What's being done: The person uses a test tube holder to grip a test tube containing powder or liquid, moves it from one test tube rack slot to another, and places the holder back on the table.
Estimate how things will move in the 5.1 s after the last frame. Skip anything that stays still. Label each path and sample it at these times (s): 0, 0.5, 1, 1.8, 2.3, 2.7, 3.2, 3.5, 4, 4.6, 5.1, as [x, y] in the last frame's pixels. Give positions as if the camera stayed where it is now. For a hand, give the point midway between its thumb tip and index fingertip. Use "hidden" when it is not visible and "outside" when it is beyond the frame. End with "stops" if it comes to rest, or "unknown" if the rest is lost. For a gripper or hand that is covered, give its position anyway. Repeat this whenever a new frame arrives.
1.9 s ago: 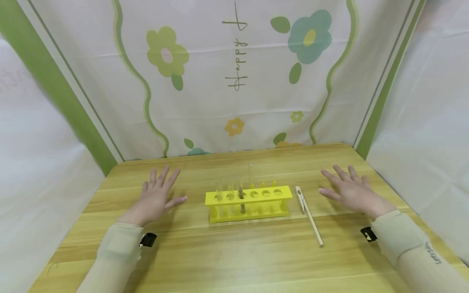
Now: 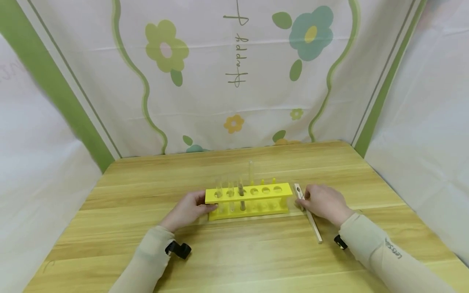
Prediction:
wooden test tube holder: [304, 202] [304, 202] [303, 200] [309, 152] [283, 158] [266, 165] [259, 169] [256, 170] [256, 170] [256, 175] [256, 180]
right hand: [303, 204] [304, 208] [306, 208] [313, 157] [292, 160] [274, 166] [266, 169] [263, 170] [263, 171] [264, 177] [263, 182]

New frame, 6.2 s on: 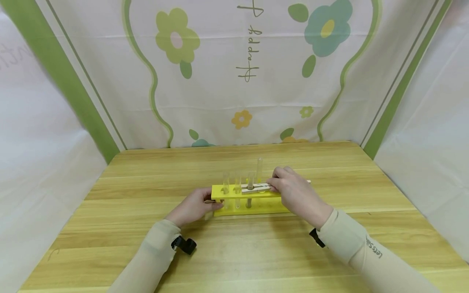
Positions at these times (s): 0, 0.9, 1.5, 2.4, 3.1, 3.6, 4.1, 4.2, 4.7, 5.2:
wooden test tube holder: [264, 187] [263, 187] [264, 183] [266, 174] [273, 165] [281, 163] [283, 164] stops
glass test tube with dark powder: [250, 190] [250, 189] [251, 186] [253, 176] [257, 169] [265, 166] stops
right hand: [270, 188] [268, 188] [271, 184] [273, 176] [281, 165] [289, 162] [291, 163] [291, 164] [290, 167] [289, 168]

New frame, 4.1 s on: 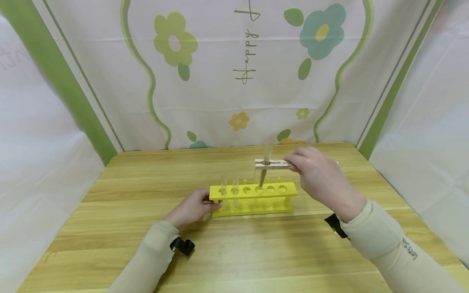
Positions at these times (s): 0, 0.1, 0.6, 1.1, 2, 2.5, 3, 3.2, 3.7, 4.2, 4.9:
wooden test tube holder: [280, 164] [280, 164] [279, 166] [278, 167] [275, 171] [275, 172] [274, 174] [274, 174] [273, 176] [273, 178] [272, 183]
glass test tube with dark powder: [265, 167] [265, 167] [264, 169] [263, 170] [262, 174] [261, 174] [261, 176] [261, 177] [260, 180] [260, 182] [259, 186]
right hand: [288, 164] [288, 164] [287, 167] [286, 168] [283, 173] [284, 174] [282, 176] [282, 178] [282, 180] [281, 182] [280, 185]

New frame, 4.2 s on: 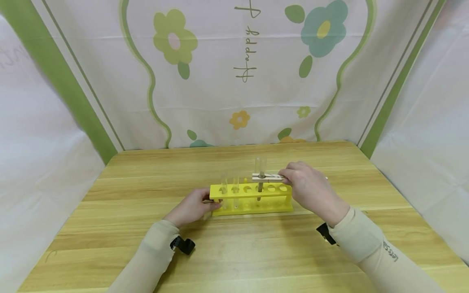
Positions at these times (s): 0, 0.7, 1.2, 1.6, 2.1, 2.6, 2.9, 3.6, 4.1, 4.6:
wooden test tube holder: [274, 177] [273, 182] [273, 183] [273, 185] [273, 186] [273, 185] [273, 184] [275, 176] [276, 169] [279, 165]
right hand: [282, 181] [280, 184] [280, 186] [279, 188] [279, 188] [280, 187] [281, 186] [283, 179] [285, 172] [287, 167]

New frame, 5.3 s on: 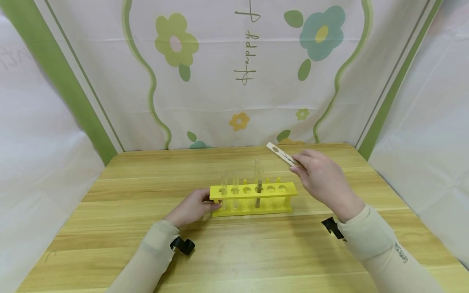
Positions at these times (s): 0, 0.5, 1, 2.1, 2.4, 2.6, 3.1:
wooden test tube holder: [287, 158] [298, 155] [306, 158] [308, 172] [307, 176] stops
right hand: [292, 165] [299, 163] [307, 166] [311, 182] [311, 183] [310, 185] [308, 187]

